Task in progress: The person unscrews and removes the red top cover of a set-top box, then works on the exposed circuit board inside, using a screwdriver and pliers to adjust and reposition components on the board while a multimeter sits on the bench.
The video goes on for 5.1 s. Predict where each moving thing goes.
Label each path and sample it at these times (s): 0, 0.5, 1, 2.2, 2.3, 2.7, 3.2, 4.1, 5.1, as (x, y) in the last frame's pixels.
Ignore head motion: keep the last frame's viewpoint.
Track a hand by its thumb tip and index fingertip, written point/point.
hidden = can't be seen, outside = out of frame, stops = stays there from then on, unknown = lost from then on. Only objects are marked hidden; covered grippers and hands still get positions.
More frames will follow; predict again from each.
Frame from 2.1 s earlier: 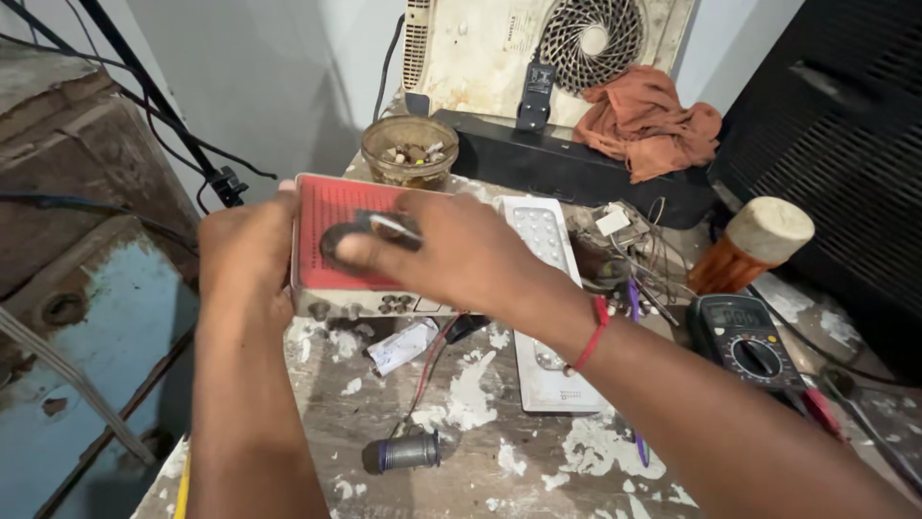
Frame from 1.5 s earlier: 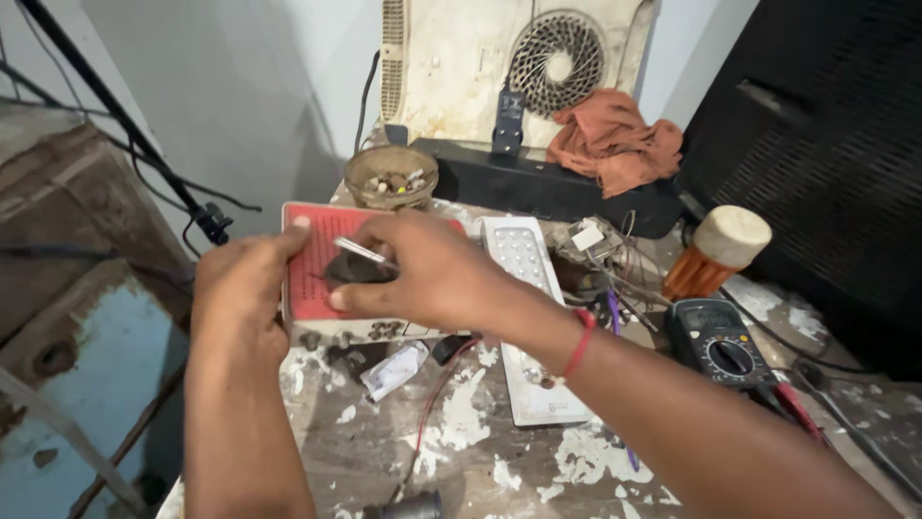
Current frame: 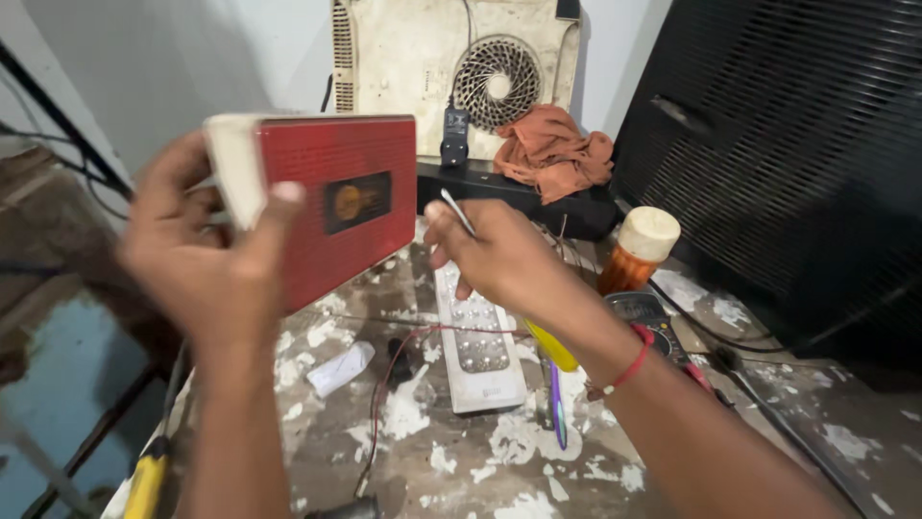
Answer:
white set-top box body: (295, 202) (422, 196) (453, 261) (417, 360) (412, 377) (408, 385) (411, 379) (498, 279) (442, 241)
yellow-handled screwdriver: (533, 324) (548, 320) (592, 321) (569, 298) (568, 302) (566, 305) (584, 331) (618, 182) hidden
left hand: (284, 192)/(218, 143) (438, 257)/(453, 186) (379, 207)/(355, 171) (361, 204)/(368, 243) (370, 218)/(376, 245) (386, 276)/(382, 247) (363, 276)/(370, 224) (364, 201)/(377, 188) (299, 193)/(311, 136)
right hand: (430, 209)/(434, 250) (474, 161)/(466, 220) (505, 229)/(499, 265) (557, 218)/(531, 214) (556, 229)/(527, 223) (561, 243)/(526, 233) (519, 255)/(501, 288) (601, 207)/(559, 217) (535, 321)/(562, 246)

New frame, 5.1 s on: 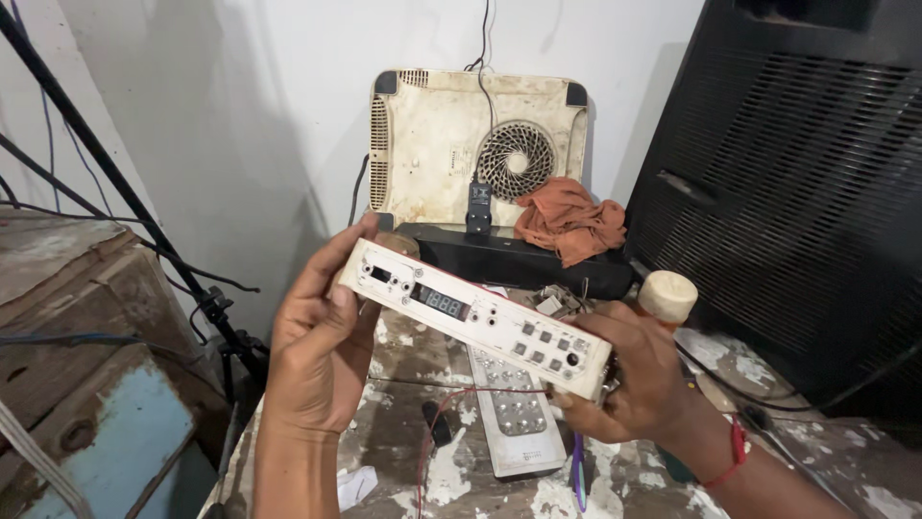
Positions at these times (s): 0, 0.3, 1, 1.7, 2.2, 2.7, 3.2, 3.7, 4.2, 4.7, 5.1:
white set-top box body: (475, 317) (462, 315) (412, 357) (434, 380) (440, 371) (462, 338) (445, 313) (387, 353) (402, 327) (400, 329) (429, 321)
red perforated top cover: hidden hidden (425, 301) (465, 340) (474, 342) (477, 350) (459, 338) (389, 376) (385, 366) (387, 362) (418, 368)
yellow-handled screwdriver: hidden hidden hidden (606, 414) (562, 306) (564, 246) (532, 241) (531, 284) (473, 295) (473, 294) (509, 313)
left hand: (351, 279)/(360, 227) (364, 266)/(364, 222) (345, 277)/(315, 253) (385, 308)/(380, 263) (386, 316)/(392, 252) (375, 318)/(375, 246) (350, 289)/(374, 266) (287, 262)/(300, 258) (290, 240)/(307, 233) (328, 255)/(313, 217) (373, 252)/(339, 212)
right hand: (562, 390)/(584, 318) (547, 390)/(560, 319) (513, 406)/(489, 350) (564, 340)/(553, 348) (563, 321)/(558, 313) (515, 256)/(518, 231) (488, 250)/(488, 223) (466, 288)/(458, 248) (417, 349)/(442, 281) (499, 332)/(481, 332) (584, 339)/(520, 291)

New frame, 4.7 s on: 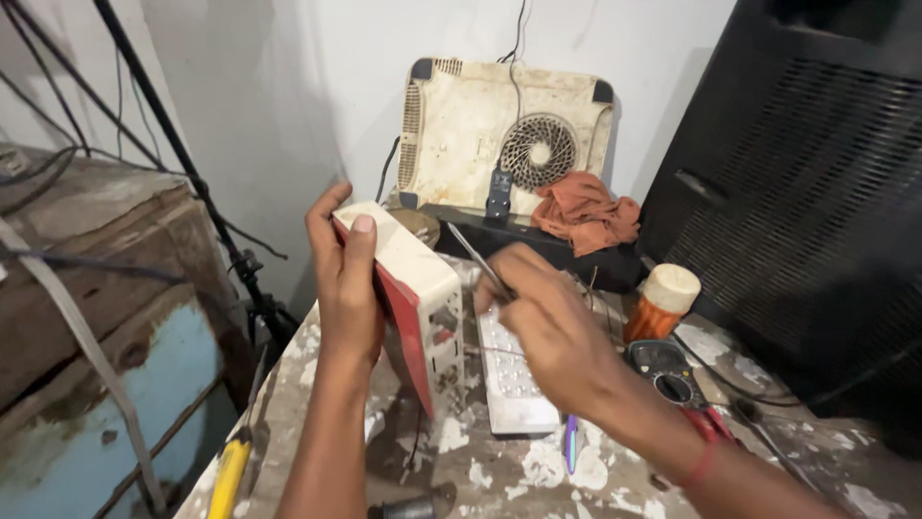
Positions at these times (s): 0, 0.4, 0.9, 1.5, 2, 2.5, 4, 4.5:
white set-top box body: (418, 296) (445, 288) (442, 280) (469, 281) (502, 283) (488, 281) (483, 294) (506, 303)
red perforated top cover: (403, 324) (431, 329) (440, 322) (465, 324) (490, 325) (481, 328) (472, 332) (495, 348)
yellow-handled screwdriver: (487, 270) (519, 288) (728, 293) (762, 261) (811, 239) (635, 338) (596, 430) (596, 430)
left hand: (359, 220)/(347, 187) (400, 219)/(372, 183) (410, 217)/(366, 191) (451, 232)/(408, 198) (515, 245)/(466, 207) (480, 236)/(437, 203) (463, 237)/(425, 206) (492, 254)/(459, 214)
right hand: (507, 302)/(491, 302) (584, 313)/(529, 264) (643, 314)/(588, 269) (692, 308)/(663, 300) (696, 300)/(692, 289) (625, 277)/(617, 282) (639, 362)/(632, 352) (768, 363)/(764, 364)

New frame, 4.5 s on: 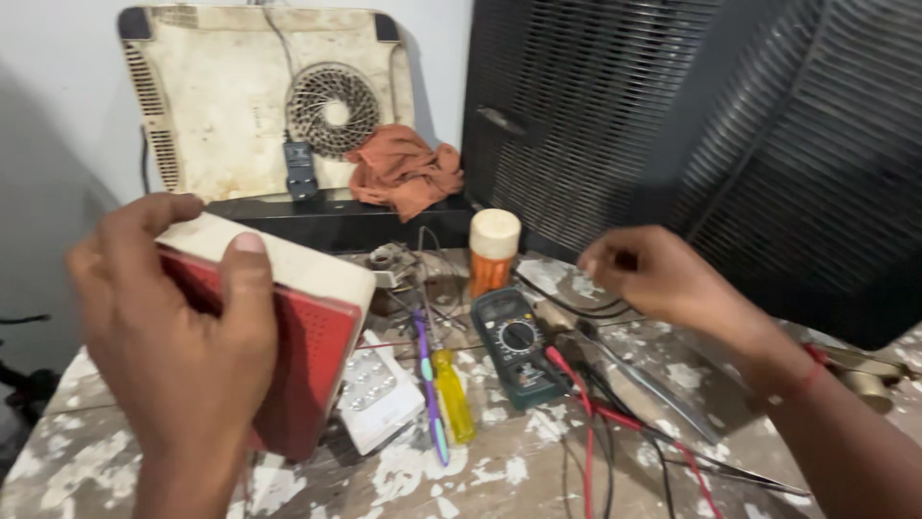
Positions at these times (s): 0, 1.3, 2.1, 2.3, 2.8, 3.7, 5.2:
white set-top box body: (288, 303) (445, 308) (501, 298) (499, 302) (419, 286) (192, 302) (176, 299)
red perforated top cover: (288, 360) (423, 351) (473, 345) (470, 347) (403, 338) (192, 356) (163, 346)
metal tweezers: (742, 473) (714, 433) (709, 385) (697, 377) (527, 303) (361, 281) (338, 233)
left hand: (247, 250)/(181, 211) (452, 276)/(433, 253) (492, 261)/(472, 227) (478, 270)/(459, 238) (392, 233)/(360, 195) (56, 248)/(50, 234) (172, 259)/(49, 239)
right hand: (585, 273)/(584, 274) (718, 452)/(719, 441) (710, 414)/(727, 403) (684, 394)/(704, 379) (532, 321)/(538, 307) (360, 312)/(343, 282) (360, 246)/(356, 254)

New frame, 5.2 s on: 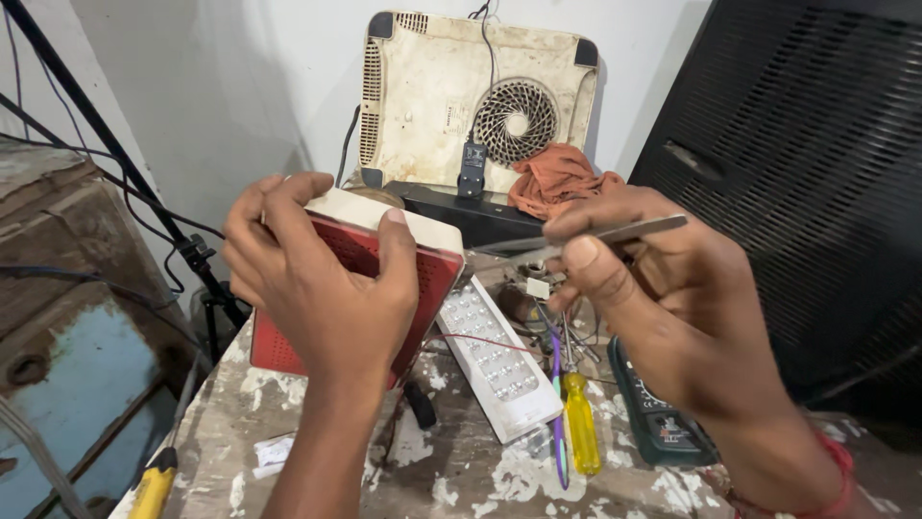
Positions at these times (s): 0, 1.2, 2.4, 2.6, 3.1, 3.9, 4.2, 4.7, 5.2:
white set-top box body: (386, 259) (376, 253) (373, 249) (372, 249) (368, 246) (375, 250) (384, 258) (367, 256) (361, 256)
metal tweezers: (576, 241) (544, 274) (533, 261) (529, 272) (483, 284) (484, 297) (542, 281) (511, 309) (521, 258)
left hand: (391, 226)/(322, 188) (367, 235)/(297, 202) (362, 229)/(291, 201) (359, 229)/(290, 201) (346, 226)/(282, 197) (360, 225)/(299, 197) (368, 229)/(316, 201) (342, 230)/(295, 216) (336, 234)/(290, 221)
right hand: (577, 257)/(567, 263) (536, 276)/(522, 258) (545, 272)/(519, 248) (542, 280)/(512, 258) (535, 312)/(497, 284) (536, 318)/(497, 300) (565, 286)/(526, 276) (524, 314)/(496, 302) (549, 255)/(521, 240)

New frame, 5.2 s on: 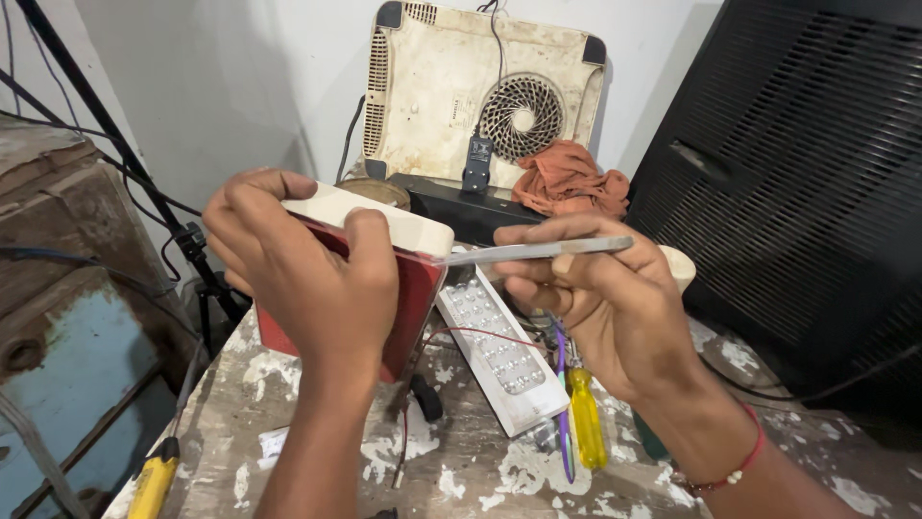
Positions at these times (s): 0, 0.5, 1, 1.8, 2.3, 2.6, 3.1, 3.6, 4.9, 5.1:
white set-top box body: (375, 245) (369, 243) (374, 245) (376, 233) (443, 246) (390, 238) (362, 238) (356, 233) (349, 262) (356, 255)
red perforated top cover: (367, 296) (361, 296) (365, 295) (359, 292) (382, 303) (368, 295) (356, 305) (366, 303) (450, 424) (473, 416)
metal tweezers: (536, 251) (546, 265) (562, 264) (482, 256) (468, 249) (460, 244) (445, 237) (438, 231) (605, 441) (633, 477)
left hand: (350, 222)/(303, 207) (346, 221)/(296, 207) (356, 222)/(304, 208) (368, 220)/(310, 199) (437, 220)/(390, 186) (369, 209)/(321, 187) (350, 202)/(296, 185) (325, 190)/(273, 178) (290, 193)/(283, 178) (284, 198)/(284, 186)
right hand: (564, 248)/(536, 233) (539, 265)/(553, 232) (554, 268)/(564, 244) (528, 296)/(505, 253) (472, 403)/(457, 393) (512, 322)/(509, 315) (409, 262)/(421, 251) (411, 237)/(431, 234) (577, 416)/(587, 414) (594, 414)/(627, 427)

